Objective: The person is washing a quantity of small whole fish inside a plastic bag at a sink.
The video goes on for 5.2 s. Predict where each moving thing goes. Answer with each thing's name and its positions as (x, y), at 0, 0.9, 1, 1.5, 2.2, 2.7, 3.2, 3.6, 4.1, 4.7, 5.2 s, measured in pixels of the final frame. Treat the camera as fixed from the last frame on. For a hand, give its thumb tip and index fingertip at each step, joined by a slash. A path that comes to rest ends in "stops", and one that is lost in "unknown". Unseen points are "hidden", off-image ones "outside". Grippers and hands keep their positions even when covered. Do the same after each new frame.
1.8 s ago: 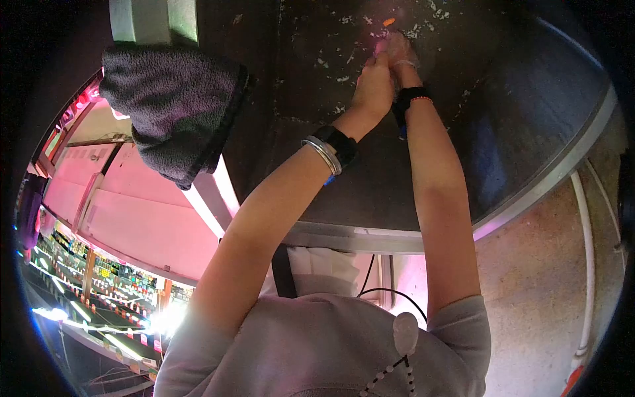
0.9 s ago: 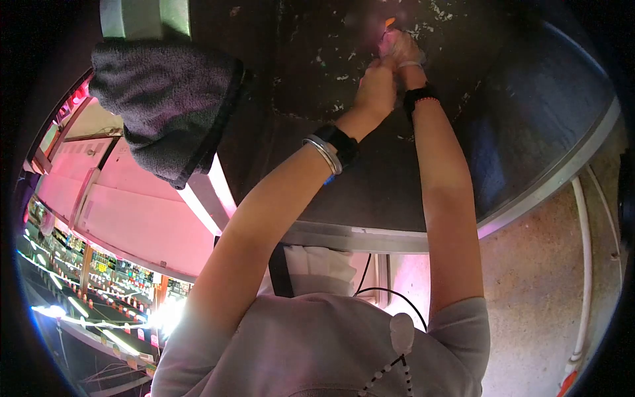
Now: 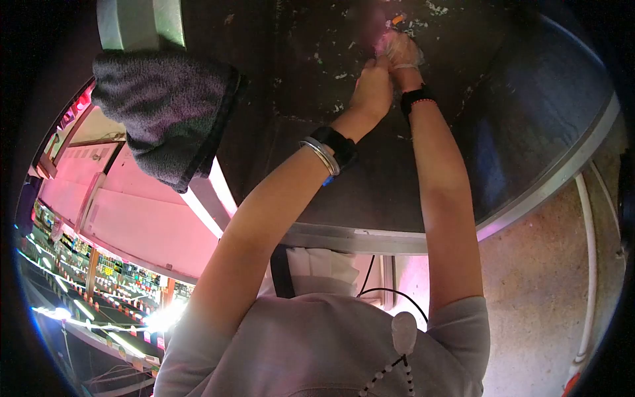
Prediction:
left hand: (384, 75)/(387, 65) (397, 79)/(400, 68) (398, 79)/(402, 68) (396, 78)/(399, 69) (387, 76)/(390, 63) (387, 79)/(388, 66) (381, 76)/(383, 66) (381, 80)/(383, 71) (379, 82)/(381, 73) (385, 80)/(388, 69) (388, 79)/(392, 67)
right hand: (384, 42)/(390, 44) (389, 44)/(390, 42) (390, 46)/(391, 42) (382, 42)/(387, 41) (382, 43)/(386, 41) (379, 41)/(384, 42) (380, 40)/(384, 35) (386, 29)/(393, 25) (384, 33)/(392, 29) (388, 33)/(393, 24) (378, 46)/(385, 37)

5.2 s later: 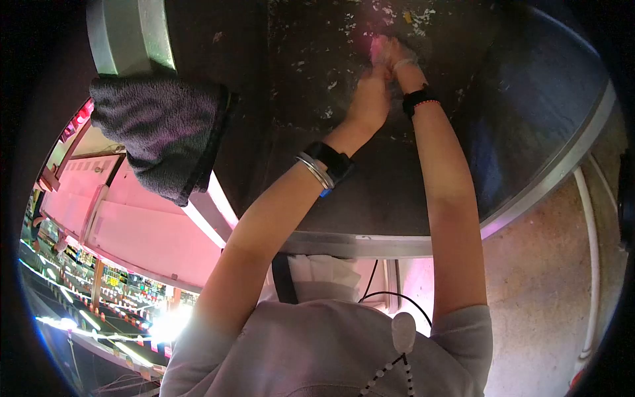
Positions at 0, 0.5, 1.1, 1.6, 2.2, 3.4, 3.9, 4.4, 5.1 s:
clear plastic bag: (390, 55) (393, 48) (383, 54) (382, 54) (382, 51) (393, 48) (392, 52) (425, 98) (442, 323)
left hand: (381, 85)/(384, 72) (384, 81)/(389, 64) (368, 81)/(369, 69) (369, 81)/(371, 72) (376, 80)/(378, 64) (381, 81)/(384, 63) (381, 90)/(386, 71) (415, 173)/(428, 150) (392, 345)/(407, 358)
right hand: (370, 51)/(377, 42) (374, 48)/(375, 40) (360, 44)/(368, 39) (362, 44)/(370, 45) (365, 47)/(374, 41) (375, 44)/(380, 35) (375, 36)/(375, 36) (403, 70)/(402, 57) (451, 268)/(467, 242)

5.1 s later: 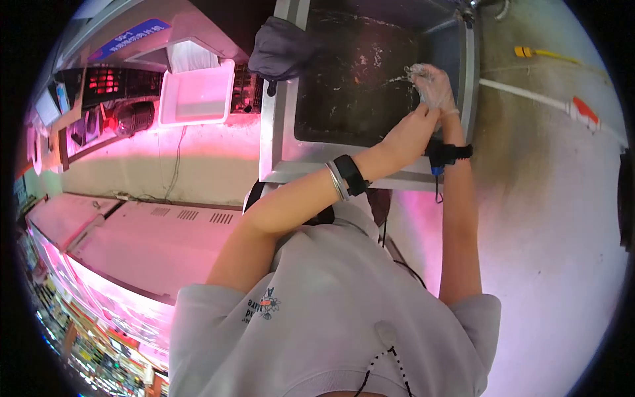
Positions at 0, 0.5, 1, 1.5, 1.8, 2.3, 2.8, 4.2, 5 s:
clear plastic bag: (431, 89) (458, 110) (447, 126) (418, 137) (426, 137) (430, 137) (437, 137) (468, 196) (473, 189)
left hand: (426, 131)/(436, 116) (443, 152)/(458, 143) (432, 158)/(449, 146) (407, 159)/(419, 150) (410, 159)/(420, 151) (414, 157)/(423, 150) (419, 157)/(429, 150) (453, 209)/(462, 207) (455, 212)/(463, 210)
right hand: (415, 73)/(414, 68) (440, 84)/(440, 77) (435, 100)/(435, 93) (404, 122)/(409, 118) (416, 116)/(420, 112) (422, 115)/(425, 109) (434, 115)/(438, 113) (460, 180)/(465, 176) (474, 169)/(475, 165)

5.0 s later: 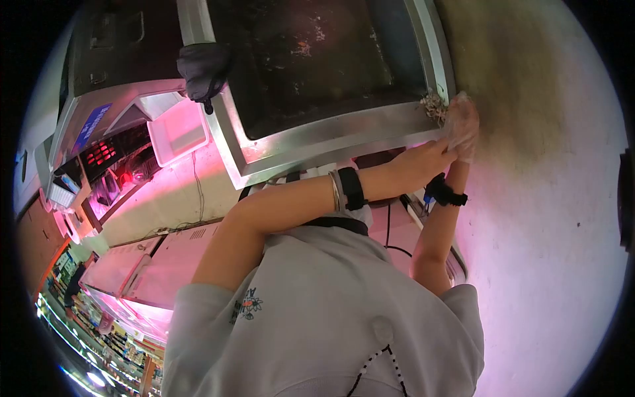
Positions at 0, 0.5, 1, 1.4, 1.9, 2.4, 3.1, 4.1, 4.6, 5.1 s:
clear plastic bag: (459, 126) (425, 98) (421, 113) (326, 54) (319, 46) (323, 35) (318, 47) stops
left hand: (437, 163)/(447, 158) (400, 148)/(414, 136) (390, 161)/(401, 150) (312, 88)/(318, 73) (309, 65)/(311, 54) (312, 51)/(312, 45) (314, 58)/(312, 51) (309, 57)/(308, 50) (312, 55)/(311, 48) (314, 58)/(312, 50)
right hand: (456, 100)/(458, 94) (416, 70)/(420, 65) (426, 86)/(421, 85) (320, 42)/(325, 39) (307, 46)/(318, 34) (317, 35)/(319, 30) (312, 46)/(315, 44) (310, 48)/(316, 50) (315, 53)/(316, 51) (310, 47)/(314, 49)

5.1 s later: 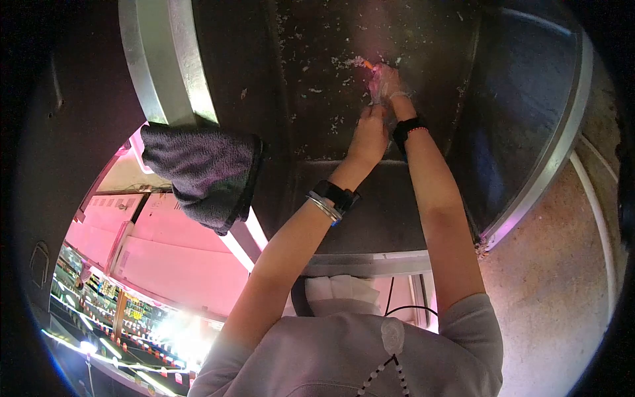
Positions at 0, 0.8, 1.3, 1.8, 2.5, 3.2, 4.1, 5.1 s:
clear plastic bag: (385, 85) (406, 109) (443, 216) (456, 314) (450, 311) (445, 300) (474, 295) (470, 326)
left hand: (381, 125)/(382, 109) (400, 162)/(407, 143) (413, 282)/(434, 281) (416, 339)/(433, 348) (405, 337)/(424, 341) (404, 328)/(424, 328) (437, 327)/(446, 328) (430, 344)/(447, 351)
right hand: (369, 70)/(373, 71) (384, 89)/(385, 83) (421, 166)/(422, 153) (461, 269)/(464, 257) (461, 267)/(464, 258) (453, 262)/(461, 251) (488, 254)/(493, 250) (486, 298)/(499, 293)

